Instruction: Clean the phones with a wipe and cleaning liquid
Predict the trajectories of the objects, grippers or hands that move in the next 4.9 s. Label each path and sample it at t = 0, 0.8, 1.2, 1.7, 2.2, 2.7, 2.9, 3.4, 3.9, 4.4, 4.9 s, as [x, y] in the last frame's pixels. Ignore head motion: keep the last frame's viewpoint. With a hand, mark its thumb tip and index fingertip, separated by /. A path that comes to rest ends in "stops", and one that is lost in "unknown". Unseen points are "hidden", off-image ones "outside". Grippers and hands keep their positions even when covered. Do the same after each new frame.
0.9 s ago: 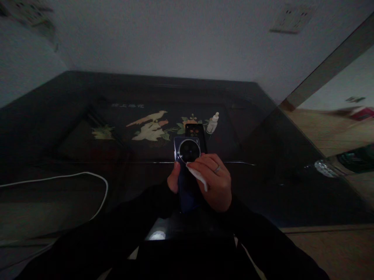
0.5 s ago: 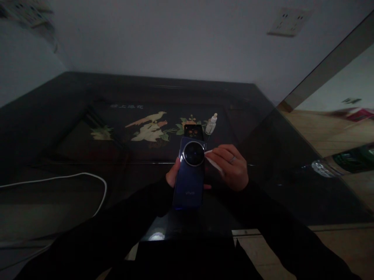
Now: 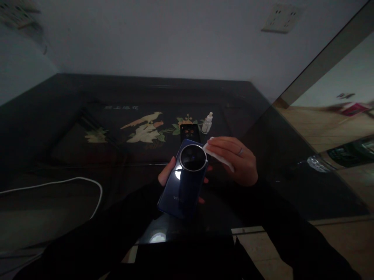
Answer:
blue smartphone: [185, 177] [187, 174] [187, 175] [187, 176] [188, 174] [189, 173] [188, 176] [180, 169] [182, 167] [184, 165] [187, 163]
white folded wipe: [219, 158] [238, 166] [193, 170] [242, 153] [194, 187] [205, 157] [193, 173] [213, 143] [175, 186] [182, 167] [175, 189]
right hand: [217, 157]/[205, 149] [232, 165]/[222, 152] [193, 175]/[182, 160] [240, 159]/[232, 138] [197, 196]/[182, 184] [208, 160]/[198, 142] [190, 177]/[177, 165] [214, 144]/[204, 130] [183, 192]/[168, 181] [189, 180]/[175, 169] [184, 214]/[166, 203]

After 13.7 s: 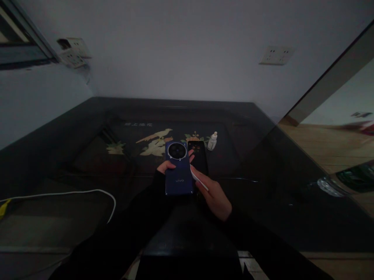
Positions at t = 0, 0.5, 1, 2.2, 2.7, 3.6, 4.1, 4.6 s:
blue smartphone: [178, 168] [176, 173] [177, 169] hidden [180, 171] [183, 169] [182, 172] [181, 177]
white folded wipe: [199, 180] [227, 166] [215, 160] [172, 170] [188, 173] [174, 197] [196, 159] [175, 159]
left hand: [176, 165]/[191, 153] [171, 160]/[196, 151] [169, 150]/[194, 148] unknown
right hand: [197, 182]/[190, 167] [228, 164]/[223, 158] [220, 163]/[212, 153] [175, 186]/[163, 173] [195, 183]/[181, 173] [183, 209]/[169, 198] [200, 168]/[193, 152] [176, 166]/[169, 154]

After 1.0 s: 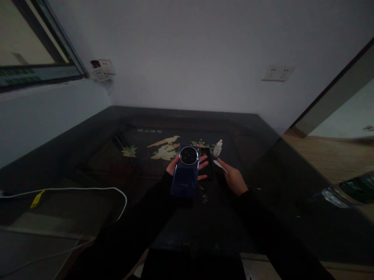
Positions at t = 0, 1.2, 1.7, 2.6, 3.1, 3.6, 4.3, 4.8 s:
blue smartphone: [186, 171] hidden [188, 173] [191, 172] [190, 175] [188, 180] [190, 173] [190, 174]
white folded wipe: [220, 166] [182, 171] [196, 174] [183, 197] [204, 163] [185, 162] [186, 210] [229, 171]
right hand: [225, 169]/[218, 159] [184, 186]/[174, 173] [202, 184]/[190, 175] [190, 208]/[178, 197] [207, 171]/[201, 156] [186, 168]/[180, 157] [196, 221]/[182, 211] [225, 173]/[220, 163]

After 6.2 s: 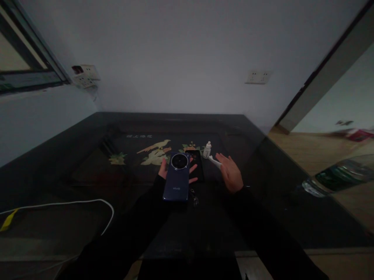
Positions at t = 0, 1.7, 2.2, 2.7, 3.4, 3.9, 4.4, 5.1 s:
blue smartphone: [178, 177] [207, 179] [203, 177] [200, 175] [194, 172] [187, 166] [190, 169] [201, 181]
white folded wipe: [215, 162] hidden hidden [215, 170] stops
black phone case with charm: [196, 166] [188, 165] [187, 173] [188, 172] [193, 174] [187, 168] [190, 170] [201, 181]
left hand: [166, 157]/[188, 156] [187, 168]/[185, 155] [189, 169]/[185, 157] [195, 172]/[185, 157] [192, 169]/[186, 159] [185, 163]/[177, 152] [188, 165]/[180, 154] [199, 179]/[196, 162]
right hand: [222, 166]/[215, 157] [214, 169]/[219, 154] [201, 171]/[213, 152] [198, 170]/[208, 151] [199, 164]/[207, 150] [195, 182]/[192, 180] [203, 172]/[202, 173] [215, 161]/[210, 160]

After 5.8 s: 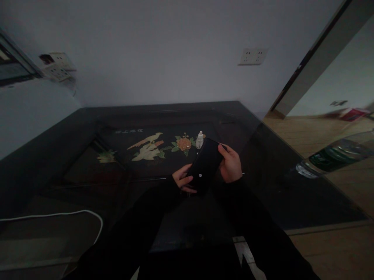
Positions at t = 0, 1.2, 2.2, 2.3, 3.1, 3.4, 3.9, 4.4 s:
blue smartphone: [205, 166] [185, 157] stops
black phone case with charm: [205, 166] [185, 158] stops
left hand: [194, 177]/[195, 164] [184, 163]/[181, 154] [184, 174]/[175, 155] [184, 174]/[177, 154] unknown
right hand: [217, 146]/[216, 144] [191, 162]/[193, 151] [203, 157]/[198, 148] [207, 159]/[201, 149] [203, 147]/[204, 139] [196, 146]/[198, 143] [214, 142]/[216, 136] [234, 138]/[234, 136]

